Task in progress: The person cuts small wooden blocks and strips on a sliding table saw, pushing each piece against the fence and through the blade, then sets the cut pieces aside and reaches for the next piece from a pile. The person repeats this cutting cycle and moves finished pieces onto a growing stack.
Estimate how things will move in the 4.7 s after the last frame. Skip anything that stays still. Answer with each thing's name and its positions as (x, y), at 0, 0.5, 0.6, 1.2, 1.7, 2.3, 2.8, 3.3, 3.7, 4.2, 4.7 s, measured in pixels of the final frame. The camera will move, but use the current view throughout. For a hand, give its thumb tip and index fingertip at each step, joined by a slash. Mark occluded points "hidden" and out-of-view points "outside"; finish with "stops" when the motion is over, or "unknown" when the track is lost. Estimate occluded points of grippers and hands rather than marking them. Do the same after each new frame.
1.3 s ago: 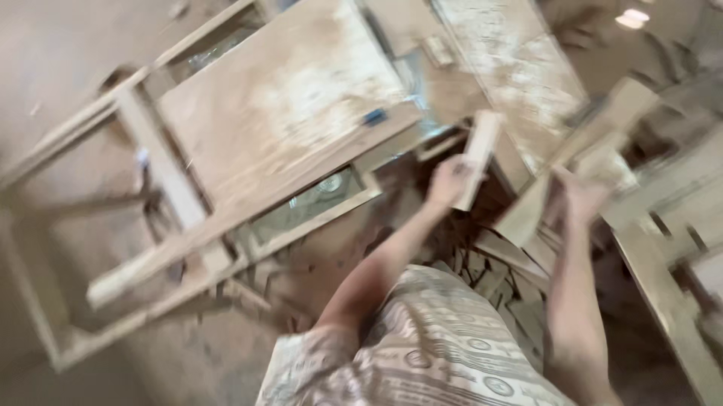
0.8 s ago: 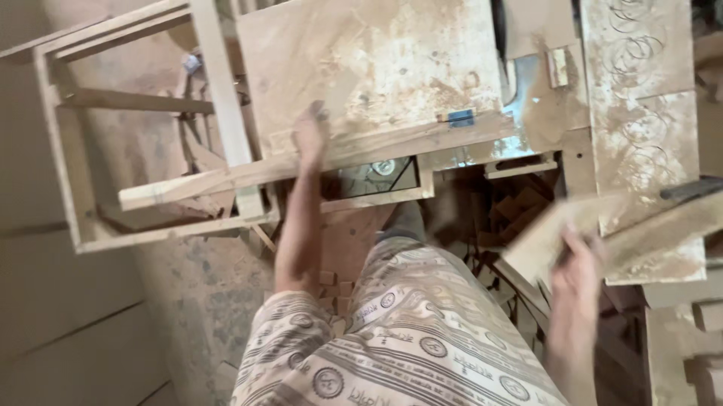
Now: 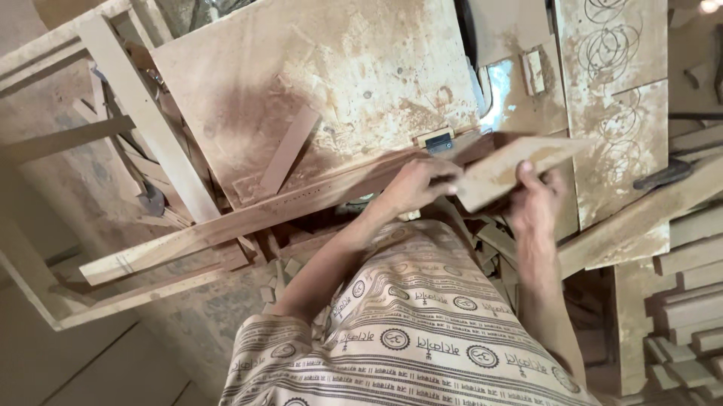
flat wooden board with angled end: (514, 169) (513, 126) (446, 110) (428, 125) (443, 117) (430, 68) (435, 94) (475, 100) (476, 94) (458, 15) (459, 116)
sliding saw table with wooden fence: (316, 96) (316, 96) (316, 96) (316, 96) (328, 76) (306, 27) (318, 46) (317, 69) (313, 68) outside (316, 80)
left hand: (452, 181)/(455, 160) (438, 147)/(429, 139) (440, 168)/(436, 160) (416, 140)/(407, 109) (428, 131)/(417, 103) (410, 74)/(407, 58) (420, 94)/(405, 82) (441, 120)/(435, 96) (447, 114)/(438, 92) (426, 36)/(419, 24) (437, 136)/(440, 118)
right hand: (525, 163)/(538, 151) (511, 138)/(508, 116) (455, 118)/(439, 107) (453, 164)/(451, 177) (442, 159)/(436, 179) (429, 108)/(429, 134) (435, 131)/(437, 152) (441, 151)/(440, 174) (440, 146)/(441, 169) (423, 73)/(425, 94) (449, 159)/(451, 182)

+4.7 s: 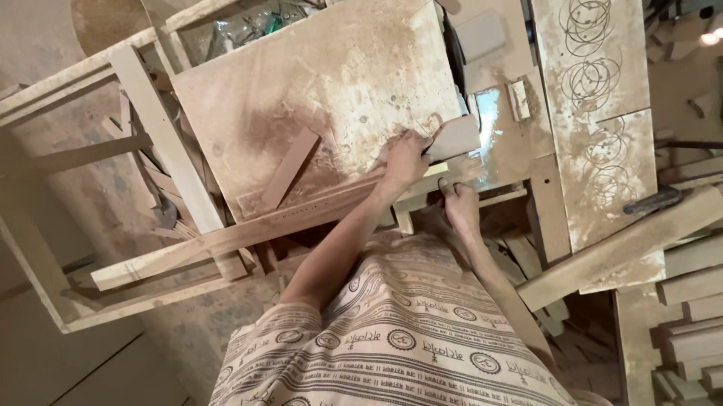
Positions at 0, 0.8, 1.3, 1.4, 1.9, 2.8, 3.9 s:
narrow wooden strip: (290, 167) (290, 167) (290, 167) (290, 167) (294, 157) (300, 184) (261, 138)
flat wooden board with angled end: (451, 139) (466, 128) (575, 79) (541, 64) outside hidden hidden
long wooden plank: hidden hidden hidden hidden hidden (620, 256) (512, 186)
left hand: (431, 157)/(433, 141) (445, 148)/(443, 142) (469, 171)/(469, 160) (421, 156)/(424, 149) (304, 169)/(285, 153) (296, 183)/(287, 166) (432, 187)/(429, 147)
right hand: (442, 180)/(444, 202) (466, 177)/(461, 188) (571, 103)/(588, 101) (571, 74)/(586, 70) outside (625, 250)/(642, 265) (466, 204)/(461, 163)

